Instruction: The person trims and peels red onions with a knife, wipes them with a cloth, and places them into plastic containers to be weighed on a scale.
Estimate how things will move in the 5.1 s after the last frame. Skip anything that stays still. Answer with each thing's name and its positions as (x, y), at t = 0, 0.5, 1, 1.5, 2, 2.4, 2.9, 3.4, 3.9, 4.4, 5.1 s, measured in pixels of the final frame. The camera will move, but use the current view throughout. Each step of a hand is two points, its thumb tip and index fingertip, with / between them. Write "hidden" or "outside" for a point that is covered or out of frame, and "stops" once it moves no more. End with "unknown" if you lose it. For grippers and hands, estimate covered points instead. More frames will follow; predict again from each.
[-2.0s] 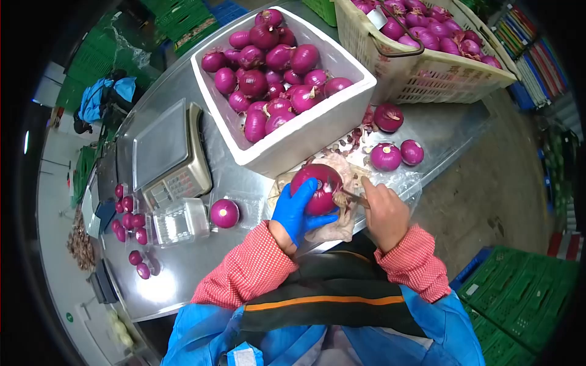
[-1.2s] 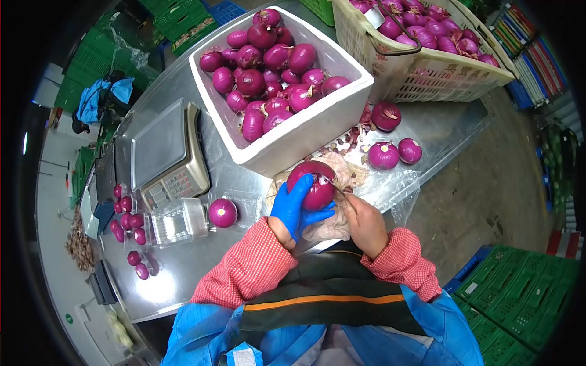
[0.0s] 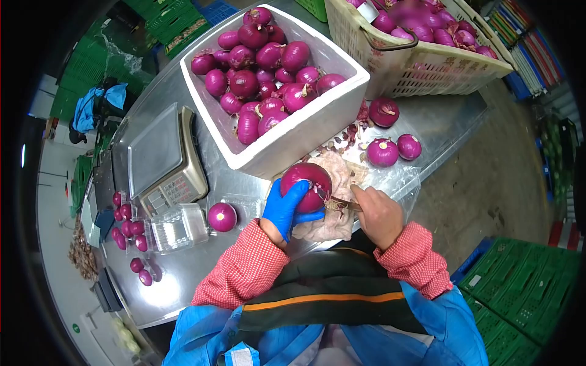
curved knife: (348, 203) (349, 198) (361, 174) (342, 205) (340, 196) (352, 177) (342, 196) (355, 174) (343, 173) (339, 199) (348, 170)
left hand: (306, 182)/(302, 174) (314, 190)/(299, 176) (309, 191)/(300, 179) (303, 190)/(301, 172) (306, 191)/(298, 176) (302, 188)/(296, 178) (310, 190)/(290, 172) (312, 189)/(290, 175) (307, 188)/(296, 165) (301, 190)/(297, 168) (308, 191)/(294, 173)
right hand: (360, 208)/(356, 188) (360, 198)/(356, 178) (351, 190)/(339, 196) (362, 200)/(356, 185) (354, 195)/(350, 176) (348, 193)/(348, 183) (356, 199)/(354, 175) (344, 188)/(333, 189) (334, 187)/(326, 175) (358, 199)/(351, 177) (338, 191)/(333, 189)

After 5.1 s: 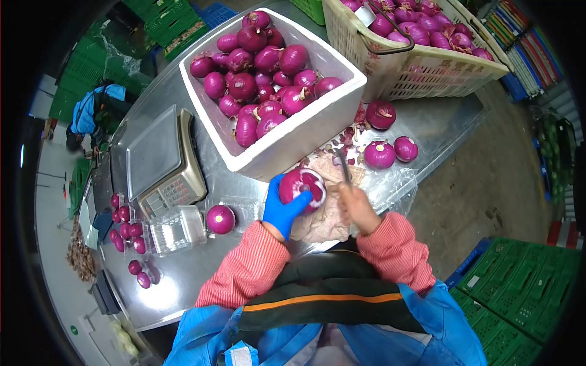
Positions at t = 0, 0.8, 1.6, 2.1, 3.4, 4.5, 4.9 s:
peeled red onion: (302, 190) (296, 180) (309, 191) (323, 212) (309, 195) (310, 188) (304, 194)
curved knife: (345, 172) (336, 192) (342, 195) (340, 171) (336, 191) (342, 182) (341, 201)
left hand: (306, 193)/(292, 175) (303, 190)/(285, 166) (309, 201)/(301, 175) (325, 230)/(324, 190) (312, 206)/(306, 178) (310, 191)/(307, 171) (300, 188)/(299, 172)
right hand: (336, 192)/(331, 191) (346, 202)/(347, 180) (332, 196)/(338, 172) (335, 186)/(340, 180) (346, 200)/(345, 188) (334, 197)/(332, 181) (356, 205)/(352, 182)

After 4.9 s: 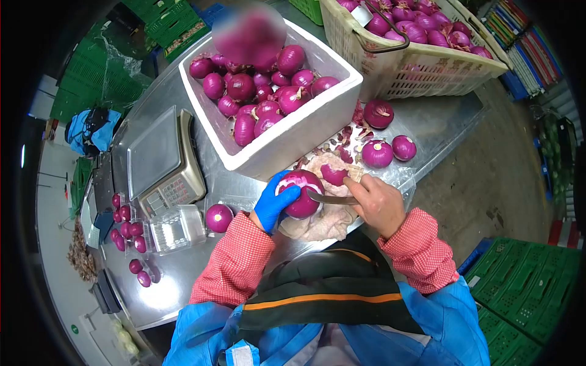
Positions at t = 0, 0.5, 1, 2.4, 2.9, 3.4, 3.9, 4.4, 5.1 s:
peeled red onion: (300, 193) (307, 197) (308, 194) (313, 207) (316, 207) (314, 186) (308, 182) (307, 205) (301, 207)
curved knife: (337, 199) (339, 195) (334, 190) (320, 227) (315, 202) (341, 175) (343, 185) (319, 198) (323, 200)
left hand: (296, 187)/(296, 171) (313, 200)/(304, 177) (310, 193)/(305, 176) (321, 219)/(317, 195) (324, 221)/(316, 190) (299, 183)/(316, 168) (282, 172)/(314, 169) (308, 199)/(309, 186) (279, 189)/(312, 187)
right hand: (353, 204)/(348, 181) (346, 203)/(344, 182) (335, 196)/(333, 178) (330, 209)/(327, 192) (329, 199)/(326, 187) (333, 191)/(333, 171) (327, 200)/(338, 170) (327, 209)/(322, 192) (334, 185)/(336, 174)

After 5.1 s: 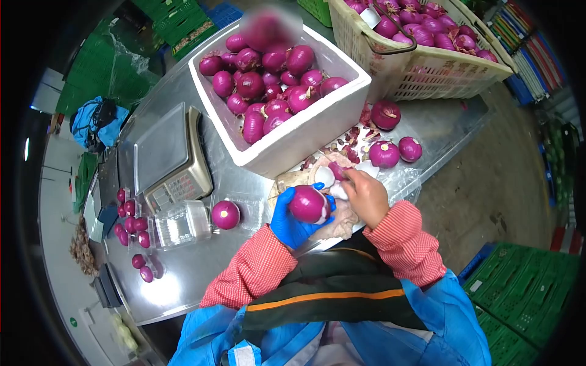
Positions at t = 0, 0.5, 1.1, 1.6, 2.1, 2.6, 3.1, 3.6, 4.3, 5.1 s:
peeled red onion: (309, 204) (307, 199) (296, 223) (245, 213) (256, 242) (168, 261) (152, 253) (152, 256) (150, 255) (147, 254)
curved knife: (331, 197) (334, 198) (331, 170) (292, 201) (262, 215) (183, 256) (178, 254) (176, 262) (262, 225) (315, 134)
clear plastic tray: (243, 214) (243, 214) (243, 214) (243, 214) (251, 244) (173, 267) (156, 257) (153, 261) stops
red onion: (225, 215) (225, 215) (225, 215) (225, 215) (224, 246) hidden hidden hidden hidden (150, 269)
clear plastic tray: (181, 224) (181, 224) (181, 224) (181, 224) (181, 224) (181, 224) (173, 228) (163, 230) (224, 220) (233, 216)
dark red onion: (251, 85) (251, 85) (251, 85) (251, 85) (251, 85) (251, 85) (251, 85) (251, 85) (250, 81) (271, 123)
left hand: (287, 185)/(319, 185) (285, 184)/(314, 182) (268, 198)/(319, 203) (257, 224)/(241, 199) (253, 264)/(238, 230) (176, 273)/(152, 262) (160, 259)/(140, 254) (158, 260)/(137, 251) (259, 86)/(239, 70) (272, 146)/(267, 91)
right hand: (341, 184)/(343, 172) (328, 211)/(328, 189) (326, 193)/(331, 172) (298, 214)/(302, 200) (266, 227)/(269, 217) (195, 251)/(181, 241) (185, 243)/(185, 242) (188, 247)/(183, 244) (276, 225)/(281, 212) (334, 144)/(330, 129)

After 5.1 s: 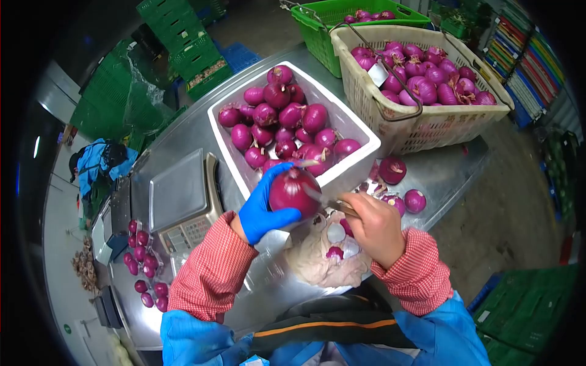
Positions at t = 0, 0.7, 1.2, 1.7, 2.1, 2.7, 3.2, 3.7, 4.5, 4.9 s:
curved knife: (333, 204) (348, 229) (324, 253) (337, 233) (329, 246) (333, 231) (321, 237) (347, 228) (375, 203) (337, 241)
dark red onion: (295, 193) (317, 233) (309, 243) (314, 258) (304, 244) (310, 254) (254, 271) (258, 265) stops
red onion: (318, 159) (318, 159) (318, 159) (318, 159) (318, 159) (318, 159) (318, 159) (322, 169) (335, 197) (325, 239)
left hand: (298, 217)/(291, 163) (317, 258)/(304, 202) (318, 264)/(308, 220) (314, 282)/(318, 235) (321, 264)/(297, 219) (317, 273)/(308, 234) (260, 275)/(251, 250) (333, 166)/(333, 139) (315, 184)/(329, 157) (302, 229)/(327, 217)
right hand: (349, 213)/(346, 200) (336, 239)/(333, 212) (345, 252)/(341, 241) (355, 234)/(351, 227) (346, 246)/(342, 232) (328, 247)/(330, 226) (322, 249)/(327, 247) (345, 238)/(347, 235) (353, 216)/(356, 196) (360, 240)/(356, 228)

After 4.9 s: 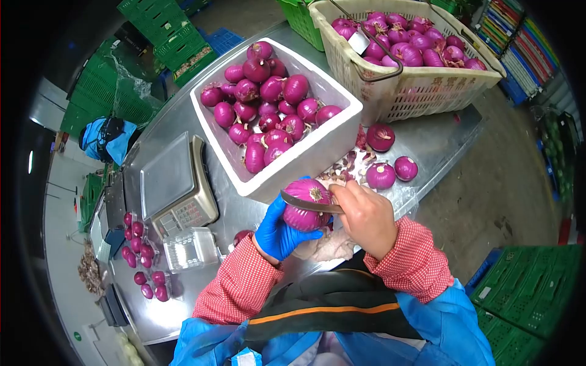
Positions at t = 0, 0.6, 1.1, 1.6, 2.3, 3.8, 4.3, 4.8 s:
curved knife: (319, 207) (337, 191) (325, 219) (357, 194) (364, 181) (351, 178) (350, 179) (326, 184)
beige cloth: (326, 242) (326, 242) (326, 242) (326, 242) (315, 207) (328, 214) (327, 214) (323, 220)
red onion: (306, 205) (317, 201) (299, 209) (293, 213) (275, 234) (302, 220) (306, 225) (317, 231)
left hand: (279, 195)/(308, 183) (321, 226)/(294, 177) (314, 225)/(291, 188) (306, 231)/(283, 189) (264, 233)/(278, 222) (280, 209)/(308, 206) (290, 211)/(307, 206) (304, 215)/(316, 214)
right hand: (343, 205)/(338, 192) (331, 210)/(334, 184) (338, 219)/(334, 202) (347, 212)/(354, 191) (346, 203)/(346, 197) (327, 198)/(325, 190) (333, 194)/(331, 190) (316, 203)/(319, 201)

